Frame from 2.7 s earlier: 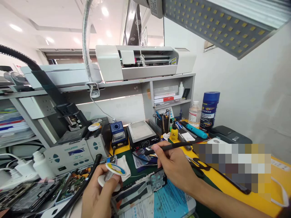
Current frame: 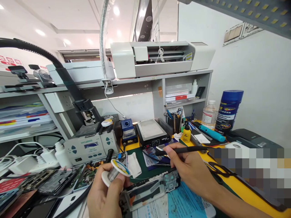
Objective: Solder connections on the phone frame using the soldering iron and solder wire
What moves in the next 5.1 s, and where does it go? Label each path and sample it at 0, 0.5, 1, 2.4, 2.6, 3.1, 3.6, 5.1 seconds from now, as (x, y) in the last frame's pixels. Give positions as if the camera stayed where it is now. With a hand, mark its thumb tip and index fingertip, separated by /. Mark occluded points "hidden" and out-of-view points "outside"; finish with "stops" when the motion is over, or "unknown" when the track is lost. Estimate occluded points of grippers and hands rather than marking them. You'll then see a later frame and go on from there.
black soldering iron: (182, 150) (183, 150) (182, 150) (188, 143) (191, 130) (190, 150) stops
right hand: (166, 146)/(165, 155) (166, 147)/(166, 156) (166, 146)/(165, 155) (174, 140)/(170, 137) (189, 126)/(181, 125) (191, 136)/(189, 147) (191, 140)/(189, 151) (189, 141)/(189, 152)

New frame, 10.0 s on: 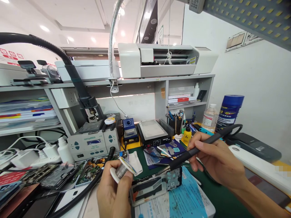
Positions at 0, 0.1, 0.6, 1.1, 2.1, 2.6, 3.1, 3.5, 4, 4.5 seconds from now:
black soldering iron: (194, 151) (194, 151) (192, 142) (193, 144) (198, 157) (199, 159) (199, 161) stops
right hand: (195, 140)/(192, 150) (195, 141)/(192, 150) (190, 132)/(196, 142) (194, 132)/(190, 142) (195, 151)/(193, 155) (196, 153)/(193, 156) (198, 154)/(195, 158) (198, 154)/(195, 158) (198, 153)/(195, 158) (198, 155)/(196, 160)

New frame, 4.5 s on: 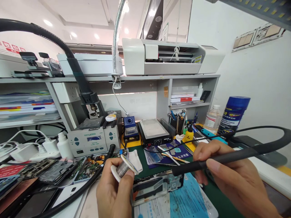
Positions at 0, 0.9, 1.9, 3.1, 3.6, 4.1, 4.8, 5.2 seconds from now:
black soldering iron: (206, 163) (208, 162) (207, 163) (206, 164) (203, 149) (194, 143) (183, 159) (184, 160)
right hand: (205, 156)/(202, 162) (206, 154)/(204, 160) (206, 156)/(203, 161) (206, 157)/(202, 162) (203, 141)/(200, 149) (193, 135)/(191, 144) (170, 155)/(164, 158) (170, 156)/(165, 160)

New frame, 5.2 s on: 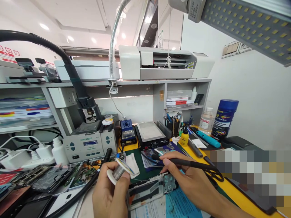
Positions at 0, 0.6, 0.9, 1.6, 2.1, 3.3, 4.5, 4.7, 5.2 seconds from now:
black soldering iron: (178, 162) (198, 139) (193, 150) (189, 152) (188, 152) (189, 152) (193, 157) stops
right hand: (165, 158)/(161, 162) (200, 133)/(193, 136) (193, 139)/(199, 148) (184, 143)/(189, 154) (183, 142)/(189, 153) (184, 143)/(190, 153) (190, 152)/(189, 155) stops

